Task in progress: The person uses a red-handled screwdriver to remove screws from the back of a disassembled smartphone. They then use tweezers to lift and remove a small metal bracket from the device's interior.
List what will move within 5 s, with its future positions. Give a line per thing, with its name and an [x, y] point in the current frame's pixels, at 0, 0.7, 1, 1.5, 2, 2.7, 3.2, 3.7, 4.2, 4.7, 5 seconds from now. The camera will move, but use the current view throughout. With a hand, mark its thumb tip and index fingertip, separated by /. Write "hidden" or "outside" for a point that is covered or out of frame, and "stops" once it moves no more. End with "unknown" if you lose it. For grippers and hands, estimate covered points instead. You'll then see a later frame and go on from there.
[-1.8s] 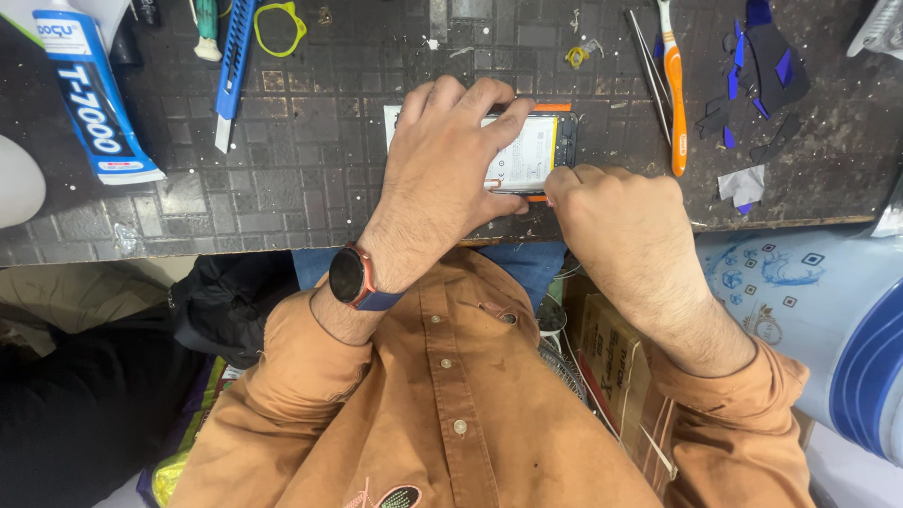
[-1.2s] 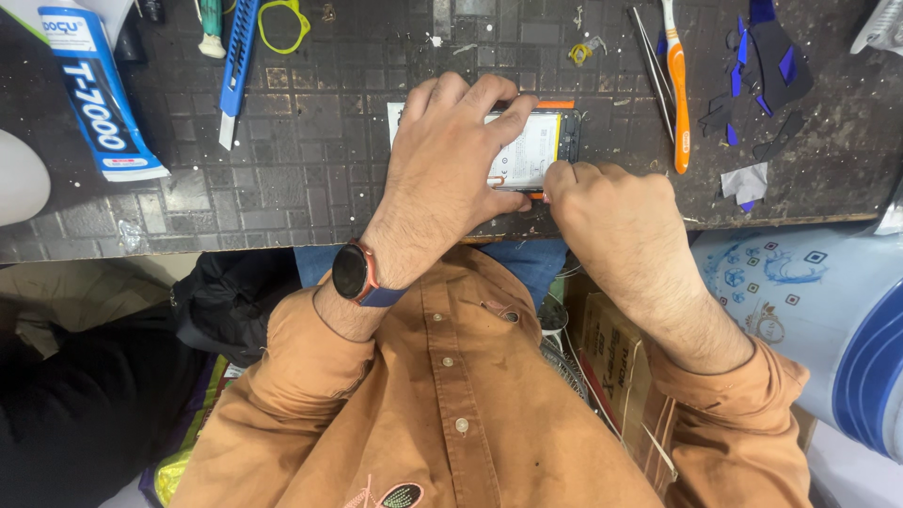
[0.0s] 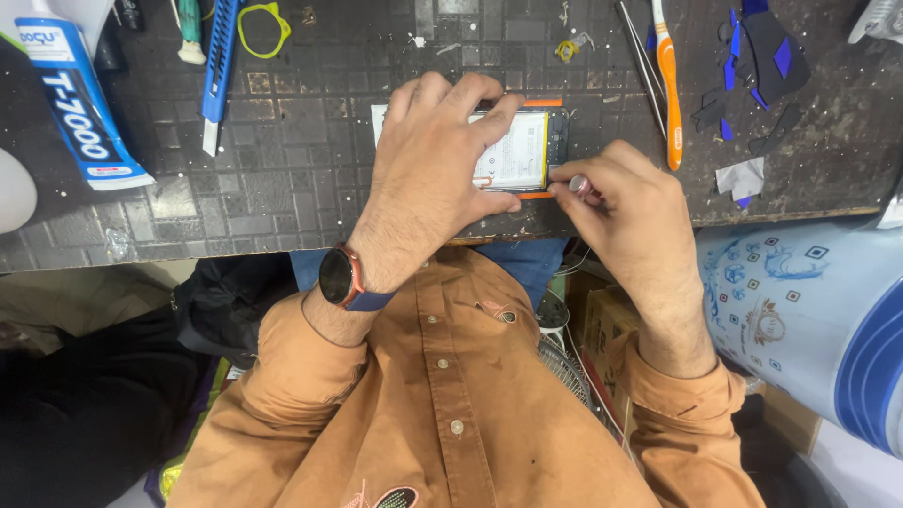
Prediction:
red-handled precision screwdriver: [581, 186] [550, 190] [543, 186] [557, 173] [564, 205] [570, 198] [575, 194] [554, 193] [554, 194] [569, 213] [566, 211]
right hand: [555, 190]/[560, 168] [551, 190]/[563, 185] [554, 190]/[569, 185] [558, 187]/[572, 165] [554, 205]/[559, 186] [548, 195]/[554, 183] [549, 197]/[562, 181] [550, 197]/[552, 180] [556, 195]/[560, 176] [549, 204]/[553, 185] [565, 197]/[551, 181]

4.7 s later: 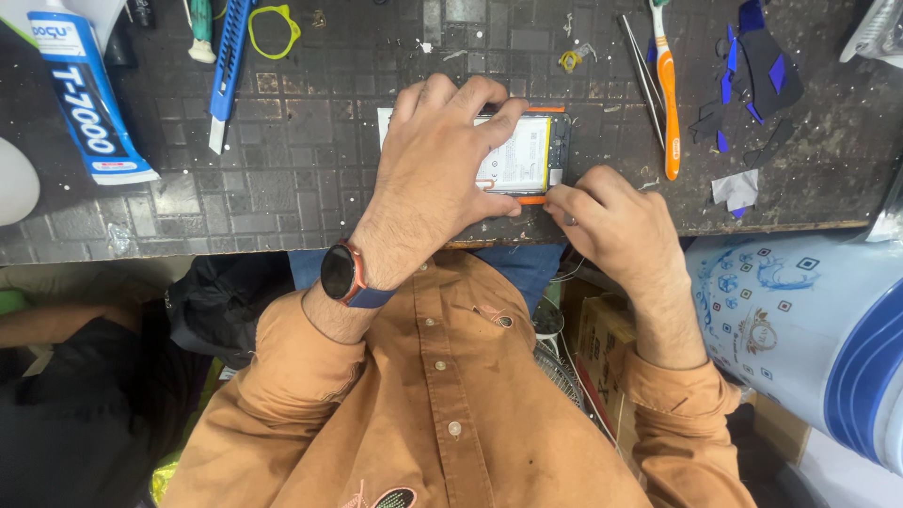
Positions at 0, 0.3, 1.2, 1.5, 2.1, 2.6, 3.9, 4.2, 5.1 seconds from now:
red-handled precision screwdriver: [570, 220] [567, 218] [558, 213] [544, 217] [666, 147] [634, 112] [608, 122] [601, 130] [633, 127]
left hand: [508, 210]/[519, 107] [508, 211]/[520, 106] [508, 210]/[518, 110] [507, 210]/[518, 107] [507, 212]/[515, 109] [505, 211]/[513, 107] [506, 211]/[513, 104] [506, 213]/[513, 105] [534, 195]/[529, 88]
right hand: [550, 211]/[555, 193] [566, 205]/[553, 189] [553, 205]/[555, 188] [549, 205]/[549, 184] [638, 163]/[649, 137] [615, 101]/[719, 61] [588, 122]/[625, 101] [581, 136]/[620, 105] [609, 128]/[638, 111]

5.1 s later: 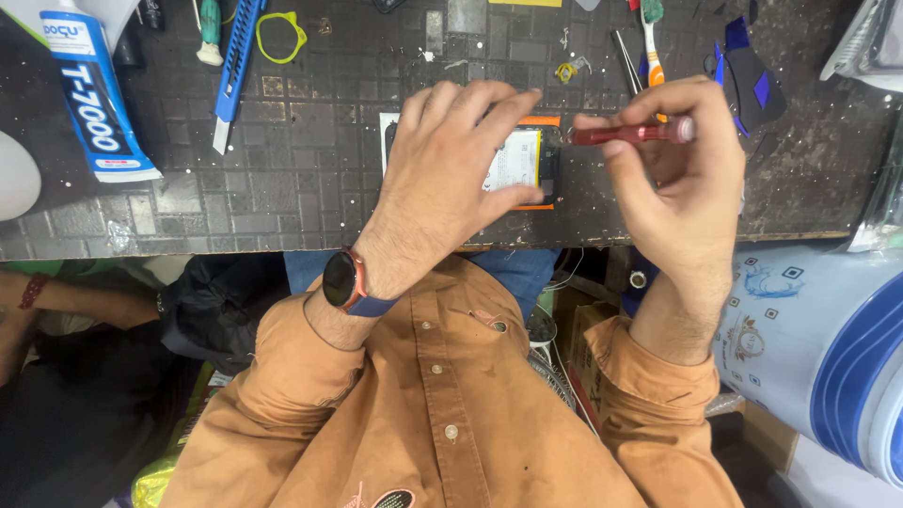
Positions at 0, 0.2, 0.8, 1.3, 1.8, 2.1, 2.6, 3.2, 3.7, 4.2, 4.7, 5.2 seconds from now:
red-handled precision screwdriver: [631, 134] [625, 133] [632, 135] [638, 137] [630, 133] [592, 129] [594, 123] [589, 126] [593, 124] [609, 118] [595, 128] [587, 129]
left hand: [534, 199]/[531, 95] [534, 156]/[530, 137] [359, 100]/[346, 90] [513, 157]/[489, 80] [514, 220]/[514, 120] stops
right hand: [608, 135]/[636, 119] [620, 134]/[658, 115] [601, 134]/[699, 110] [604, 134]/[704, 114] [596, 130]/[664, 106] [607, 111]/[626, 110] [607, 107]/[606, 96] [602, 124]/[596, 104] [599, 117]/[613, 90] [604, 117]/[621, 91] [607, 112]/[622, 78] [596, 120]/[608, 108]

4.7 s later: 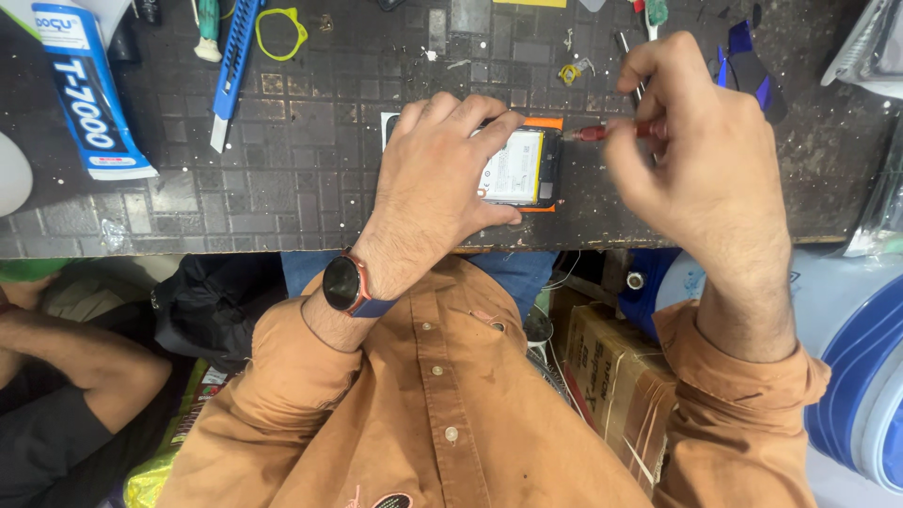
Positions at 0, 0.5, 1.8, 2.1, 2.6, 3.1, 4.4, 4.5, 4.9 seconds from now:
red-handled precision screwdriver: [601, 133] [593, 134] [600, 133] [629, 125] [613, 133] [555, 133] [577, 139] [568, 141] [559, 139]
right hand: [613, 116]/[630, 83] [602, 124]/[615, 114] [602, 133]/[615, 102] [635, 127]/[655, 96] [580, 135]/[596, 119] [557, 130]/[576, 143] stops

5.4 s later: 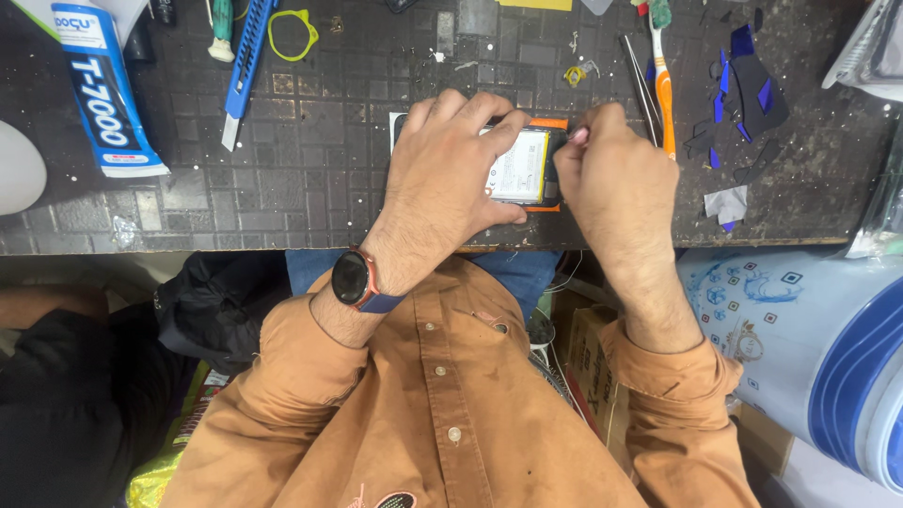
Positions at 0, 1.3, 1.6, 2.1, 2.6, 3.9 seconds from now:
red-handled precision screwdriver: [580, 137] [465, 15] [461, 14] [574, 1] [633, 193] [538, 216]
right hand: [578, 134]/[594, 133] [449, 43]/[456, 20] [447, 42]/[453, 28] [563, 22]/[567, 9] [603, 191]/[713, 164] [542, 219]/[549, 201]

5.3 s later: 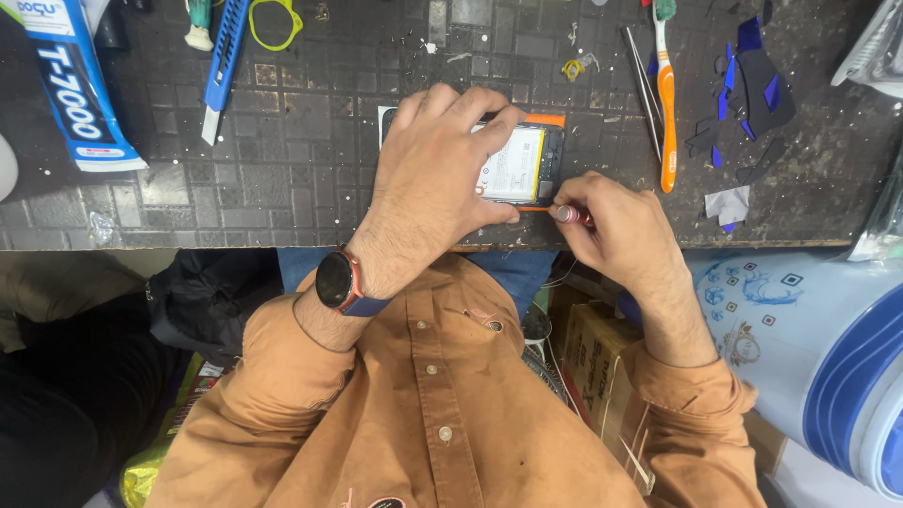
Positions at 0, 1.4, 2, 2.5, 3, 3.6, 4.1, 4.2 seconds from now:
red-handled precision screwdriver: [570, 214] [513, 218] [594, 199] [547, 203] [526, 216] [530, 214] [554, 225] [553, 228]
right hand: [558, 212]/[565, 196] [545, 215]/[555, 214] [585, 197]/[589, 187] [543, 206]/[554, 200] [548, 214]/[560, 212] [541, 219]/[559, 207] [554, 222]/[553, 203] [552, 224]/[549, 208]

